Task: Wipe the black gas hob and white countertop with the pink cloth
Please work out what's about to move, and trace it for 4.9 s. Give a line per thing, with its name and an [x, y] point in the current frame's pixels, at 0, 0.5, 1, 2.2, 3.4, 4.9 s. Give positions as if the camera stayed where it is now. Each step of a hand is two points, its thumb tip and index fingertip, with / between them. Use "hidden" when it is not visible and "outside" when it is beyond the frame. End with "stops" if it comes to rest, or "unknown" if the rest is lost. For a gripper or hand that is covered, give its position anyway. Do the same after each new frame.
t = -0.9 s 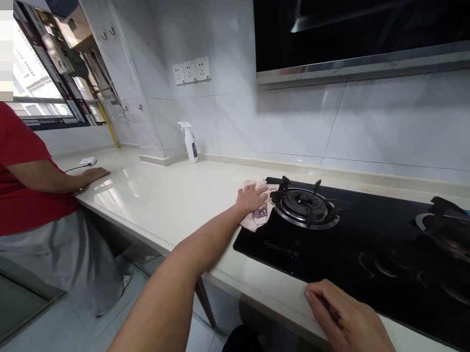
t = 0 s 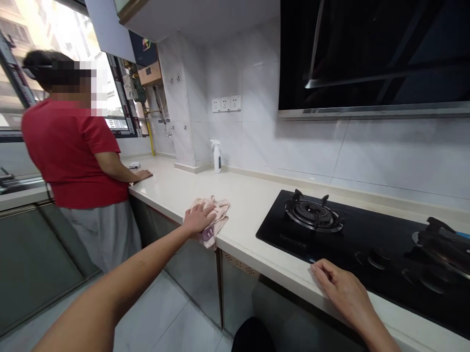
pink cloth with purple print: [209, 220] [246, 245] [258, 245] [271, 244] [281, 240] [282, 235]
left hand: [215, 214]/[215, 205] [257, 237]/[256, 224] [274, 230]/[270, 219] [288, 237]/[285, 223] [297, 233]/[293, 220] [300, 228]/[294, 218]

